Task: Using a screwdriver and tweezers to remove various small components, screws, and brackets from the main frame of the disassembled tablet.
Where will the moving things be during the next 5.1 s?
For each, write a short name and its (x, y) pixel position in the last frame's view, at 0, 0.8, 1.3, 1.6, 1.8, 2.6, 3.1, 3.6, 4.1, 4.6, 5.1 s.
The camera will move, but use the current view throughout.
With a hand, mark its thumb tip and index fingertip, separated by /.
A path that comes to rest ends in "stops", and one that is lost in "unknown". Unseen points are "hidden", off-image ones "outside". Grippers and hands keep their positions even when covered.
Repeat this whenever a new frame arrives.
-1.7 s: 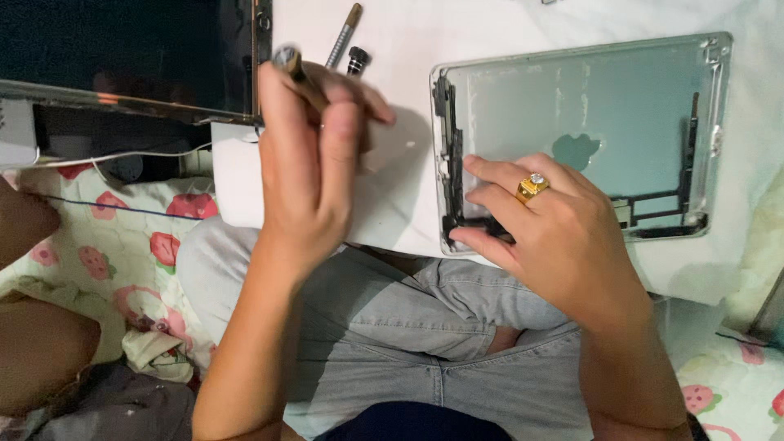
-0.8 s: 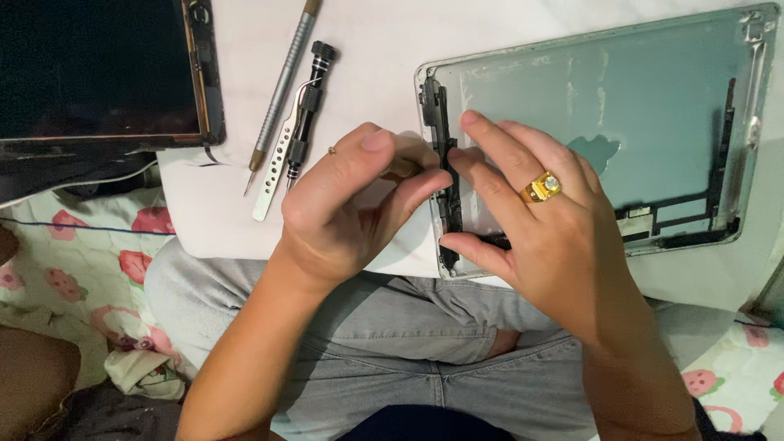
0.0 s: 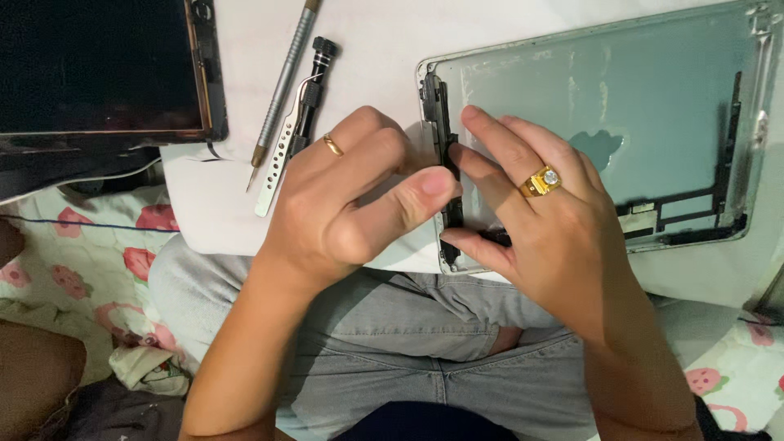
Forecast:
gold precision screwdriver: (416, 163) (442, 173) (439, 171) (437, 170) (436, 170) (379, 141) (337, 116) (337, 121) (380, 134) (388, 138) (405, 144)
left hand: (441, 169)/(437, 168) (446, 183)/(430, 177) (444, 189)/(431, 179) (443, 194)/(430, 176) (449, 190)/(419, 175) (418, 150)/(326, 101) (371, 111)/(263, 68) (373, 117)/(286, 76) (411, 143)/(342, 92) (413, 146)/(343, 98) (433, 194)/(450, 187)
right hand: (449, 225)/(460, 157) (443, 230)/(461, 160) (444, 227)/(456, 157) (443, 230)/(461, 162) (444, 232)/(462, 160) (444, 232)/(462, 162) (441, 174)/(432, 166) (435, 170)/(439, 171) (443, 161)/(434, 154) (447, 159)/(440, 157) (463, 156)/(463, 171)

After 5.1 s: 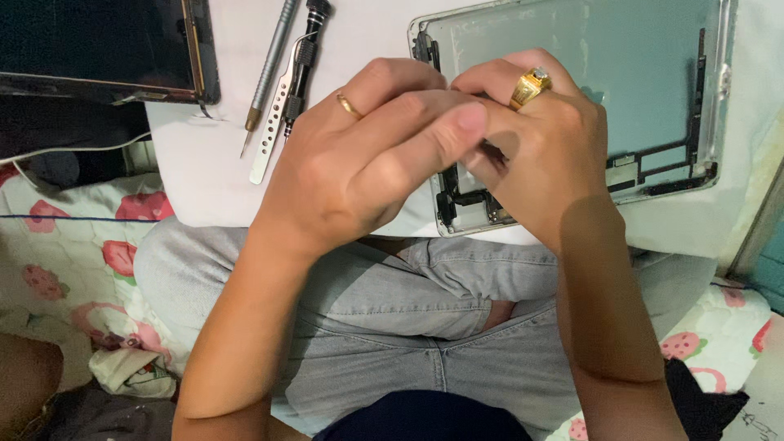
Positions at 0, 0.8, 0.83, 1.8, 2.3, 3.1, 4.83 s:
gold precision screwdriver: (408, 88) (433, 98) (428, 95) (302, 64) (341, 61) (378, 62) (249, 41)
left hand: (440, 128)/(462, 104) (434, 128)/(440, 67) (429, 122)/(427, 57) (333, 72)/(204, 11) (366, 72)/outside (396, 80)/(333, 1) (274, 51)/(148, 19)
right hand: (460, 111)/(461, 125) (443, 111)/(448, 116) (446, 112)/(444, 114) (457, 105)/(430, 109) (463, 102)/(457, 135) (451, 105)/(453, 103) outside

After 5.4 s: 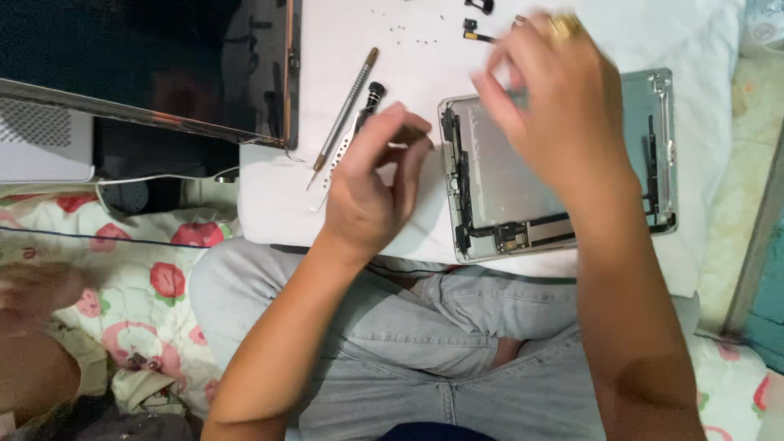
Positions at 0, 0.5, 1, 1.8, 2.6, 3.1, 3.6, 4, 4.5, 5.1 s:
gold precision screwdriver: (407, 135) (436, 151) (457, 160) hidden hidden hidden hidden hidden hidden hidden
left hand: (420, 146)/(393, 114) (445, 165)/(439, 125) (458, 172)/(456, 136) (475, 166)/(479, 157) (481, 175)/(483, 157) (462, 172)/(476, 161) (456, 176)/(474, 163) (458, 175)/(462, 156) (427, 178)/(437, 178) (453, 182)/(450, 194)
right hand: (484, 81)/(497, 82) (470, 283)/(473, 159) (461, 286)/(471, 160) (464, 283)/(469, 159) (459, 280)/(467, 155) (454, 281)/(471, 155) (454, 283)/(471, 153) (458, 282)/(469, 161) (461, 282)/(471, 163) (451, 277)/(496, 170)

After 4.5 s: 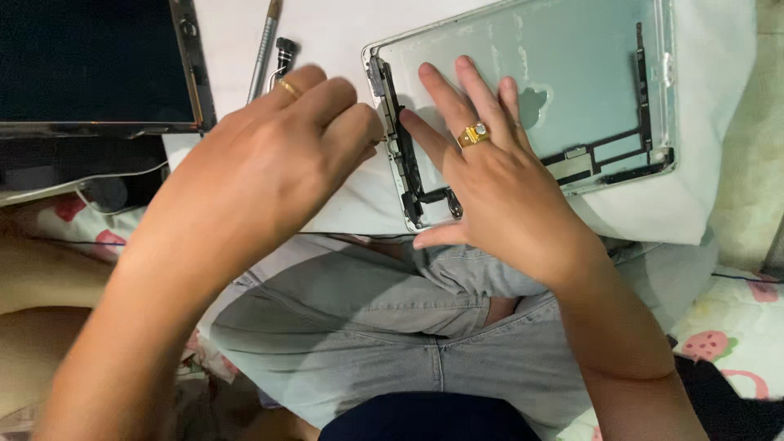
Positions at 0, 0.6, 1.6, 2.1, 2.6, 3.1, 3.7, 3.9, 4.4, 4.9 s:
gold precision screwdriver: hidden hidden hidden hidden hidden hidden (335, 128) (339, 154) stops
curved silver tweezers: (261, 116) (261, 116) (261, 116) (261, 116) (261, 116) (261, 116) (261, 116) (261, 116) (263, 120) (253, 140)
left hand: (332, 148)/(341, 146) (369, 147)/(371, 160) (372, 151)/(386, 158) (349, 157)/(378, 164) (352, 157)/(371, 162) (357, 143)/(368, 148) (327, 173)/(329, 136) (300, 161)/(295, 137) (263, 138)/(241, 143) (249, 164)/(245, 137)
right hand: (419, 251)/(406, 116) (409, 247)/(422, 124) (413, 254)/(417, 131) (402, 258)/(428, 129) (401, 252)/(419, 125) (414, 255)/(413, 129) (416, 246)/(388, 127) (424, 243)/(386, 141) (424, 250)/(412, 131) (427, 256)/(414, 130)

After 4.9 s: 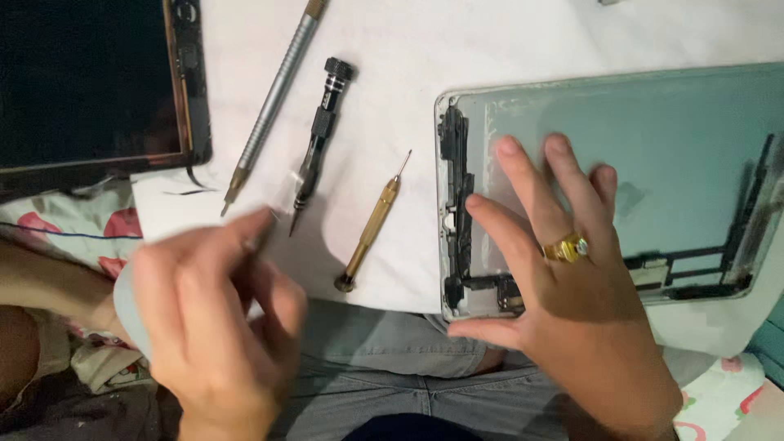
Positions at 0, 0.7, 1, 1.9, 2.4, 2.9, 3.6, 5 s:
curved silver tweezers: (272, 220) (419, 252) (421, 253) (407, 277) (416, 248) (408, 268) (414, 258) (421, 249)
left hand: (265, 261)/(259, 209) (391, 282)/(403, 243) (393, 284)/(405, 246) (390, 283)/(420, 254) (410, 266)/(414, 250) (403, 282)/(398, 254) (400, 288)/(407, 264) (409, 280)/(410, 247)
right hand: (452, 345)/(475, 213) (460, 356)/(475, 222) (461, 361)/(476, 225) (459, 354)/(477, 223) (460, 358)/(476, 223) (459, 357)/(477, 226) (454, 354)/(475, 218) (461, 358)/(474, 221)

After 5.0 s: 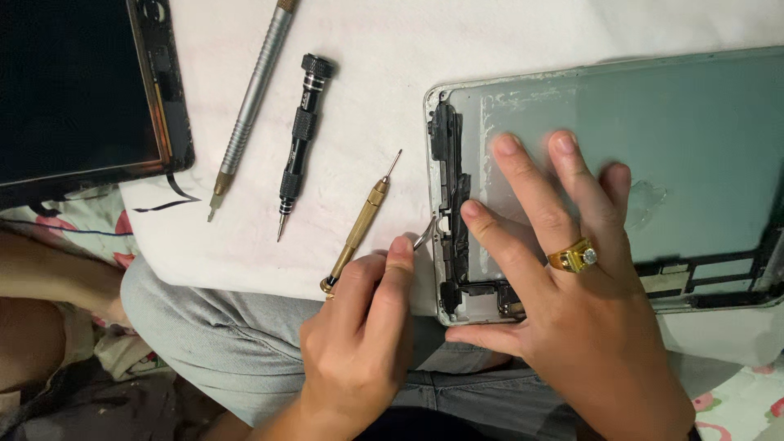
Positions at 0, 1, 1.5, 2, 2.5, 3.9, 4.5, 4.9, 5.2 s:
gold precision screwdriver: (363, 222) (363, 222) (363, 222) (363, 222) (363, 222) (353, 299) (394, 297) (439, 310) (447, 311)
curved silver tweezers: (413, 246) (409, 245) (407, 242) (390, 264) (329, 194) stops
left hand: (399, 279)/(401, 244) (389, 278)/(401, 245) (389, 276)/(400, 245) (375, 282)/(383, 248) (376, 228)/(355, 221) (402, 289)/(345, 253) (417, 273)/(342, 341) (443, 363)/(454, 258) (463, 359)/(458, 258)
right hand: (460, 358)/(470, 217) (456, 357)/(468, 220) (454, 356)/(469, 217) (454, 356)/(470, 219) (454, 354)/(472, 217) (450, 348)/(469, 213) (453, 346)/(470, 213) (453, 343)/(468, 210) (438, 330)/(468, 212)

